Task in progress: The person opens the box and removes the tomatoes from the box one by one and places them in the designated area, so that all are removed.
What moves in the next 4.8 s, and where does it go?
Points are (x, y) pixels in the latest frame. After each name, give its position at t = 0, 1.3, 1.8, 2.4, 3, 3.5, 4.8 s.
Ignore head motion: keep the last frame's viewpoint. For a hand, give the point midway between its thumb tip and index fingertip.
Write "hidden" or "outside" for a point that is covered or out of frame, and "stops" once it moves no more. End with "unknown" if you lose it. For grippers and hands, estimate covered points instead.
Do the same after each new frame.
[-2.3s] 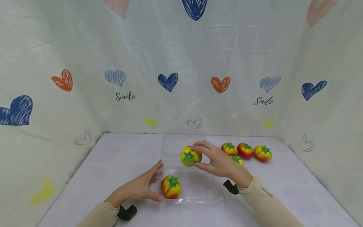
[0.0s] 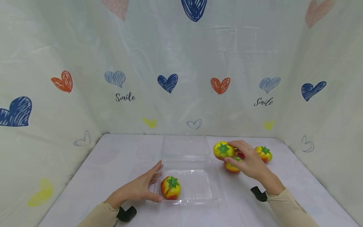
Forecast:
red and yellow toy tomato: (224, 151) (239, 154) (243, 154) (247, 154) (249, 156) (252, 156) (254, 161)
right hand: (226, 154) (241, 156) (246, 156) (250, 157) (253, 158) (255, 158) (257, 159)

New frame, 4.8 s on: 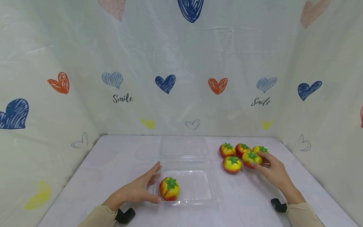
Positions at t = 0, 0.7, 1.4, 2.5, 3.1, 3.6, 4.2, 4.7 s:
right hand: (255, 159) (254, 163) (254, 164) (255, 164) (250, 157) (231, 156) (209, 159) (192, 163)

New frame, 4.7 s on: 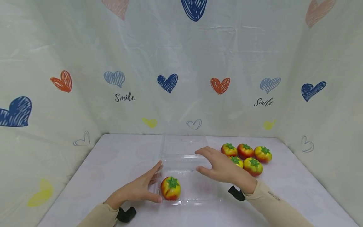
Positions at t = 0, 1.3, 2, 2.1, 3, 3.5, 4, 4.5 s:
red and yellow toy tomato: (171, 188) (171, 188) (171, 188) (171, 188) (173, 185) (173, 181) (178, 172) (190, 166)
right hand: (194, 163) (168, 178) (165, 187) (165, 188) (167, 188) (167, 184) (173, 174) (186, 167)

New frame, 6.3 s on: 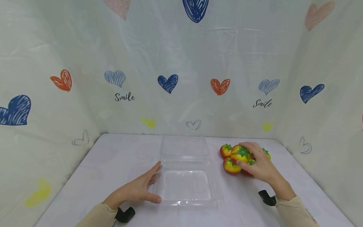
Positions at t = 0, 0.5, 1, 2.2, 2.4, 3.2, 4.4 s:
red and yellow toy tomato: (240, 155) (249, 152) (260, 151) (271, 162) (272, 164) (271, 168) (270, 168)
right hand: (238, 155) (247, 151) (258, 149) (270, 160) (271, 161) (269, 166) (268, 164)

